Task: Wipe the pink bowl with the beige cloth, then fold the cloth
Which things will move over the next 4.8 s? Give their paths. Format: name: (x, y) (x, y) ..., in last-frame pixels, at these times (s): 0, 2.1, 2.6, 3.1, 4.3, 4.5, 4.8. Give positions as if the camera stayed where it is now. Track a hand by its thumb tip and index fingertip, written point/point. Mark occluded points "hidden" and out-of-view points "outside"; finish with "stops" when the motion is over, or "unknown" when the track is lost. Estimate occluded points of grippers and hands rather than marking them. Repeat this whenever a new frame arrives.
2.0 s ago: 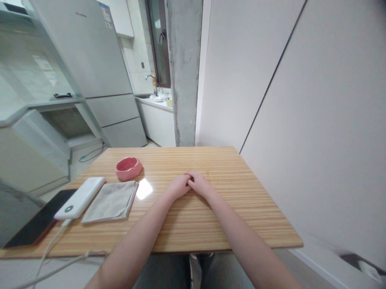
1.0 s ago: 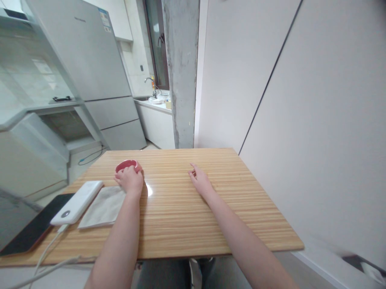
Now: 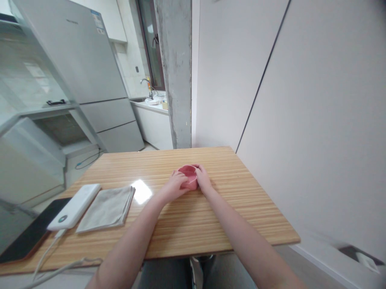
pink bowl: (188, 177) (186, 173) (175, 168) (174, 167) (178, 165) stops
beige cloth: (107, 208) hidden (184, 174) (182, 174) (188, 174) stops
left hand: (191, 189)/(189, 189) (182, 171)/(183, 169) (172, 169)/(169, 162) (173, 170)/(170, 164) (179, 168)/(168, 158) stops

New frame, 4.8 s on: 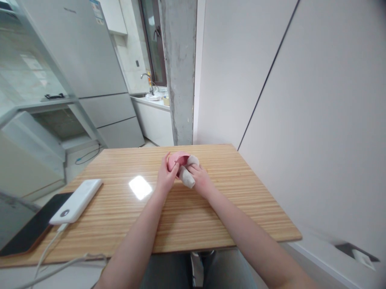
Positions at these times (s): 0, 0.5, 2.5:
left hand: (179, 164)/(171, 154) (183, 165)/(170, 153) (183, 165)/(176, 160)

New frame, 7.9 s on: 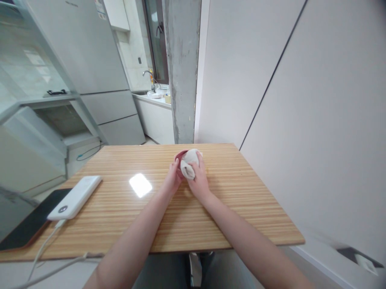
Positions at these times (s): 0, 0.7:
pink bowl: (182, 161) (190, 176)
right hand: (188, 171)/(186, 164) (194, 167)/(189, 162)

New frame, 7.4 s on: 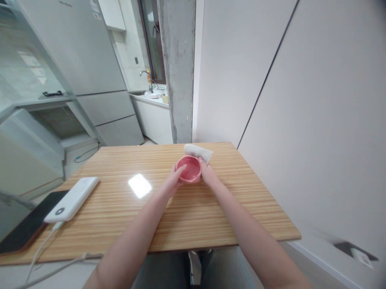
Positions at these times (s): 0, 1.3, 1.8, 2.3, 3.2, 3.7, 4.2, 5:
pink bowl: (189, 169) (187, 170) (189, 169) (187, 170) (185, 169) (186, 171) (179, 167) (171, 160)
beige cloth: hidden (202, 160) (204, 158) (204, 161) (203, 164) (203, 164) (196, 168) (184, 181)
left hand: (184, 163)/(183, 161) (180, 162)/(185, 162) (184, 163)/(184, 162) (182, 164)/(183, 162) (179, 164)/(180, 163) (180, 165)/(180, 164) (172, 163)/(173, 160) (165, 158)/(167, 155)

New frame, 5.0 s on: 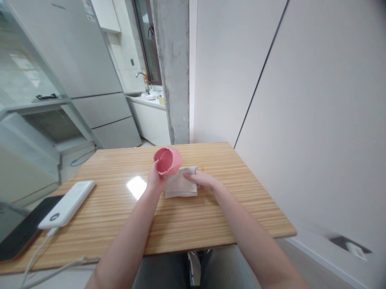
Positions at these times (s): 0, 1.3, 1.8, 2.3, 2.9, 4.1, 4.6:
pink bowl: (168, 161) (229, 159) stops
beige cloth: (182, 182) (184, 187) (184, 186) (175, 178) (182, 171) stops
left hand: (161, 159)/(164, 156) (193, 199)/(191, 188) (187, 188)/(187, 191) (161, 159)/(165, 158) (161, 169)/(156, 163) (159, 171)/(158, 174) (159, 171)/(153, 167)
right hand: (185, 172)/(187, 171) (238, 157)/(240, 154) (241, 155)/(246, 152) (188, 184)/(191, 182) (203, 171)/(203, 160) (203, 170)/(204, 172) (203, 169)/(205, 162)

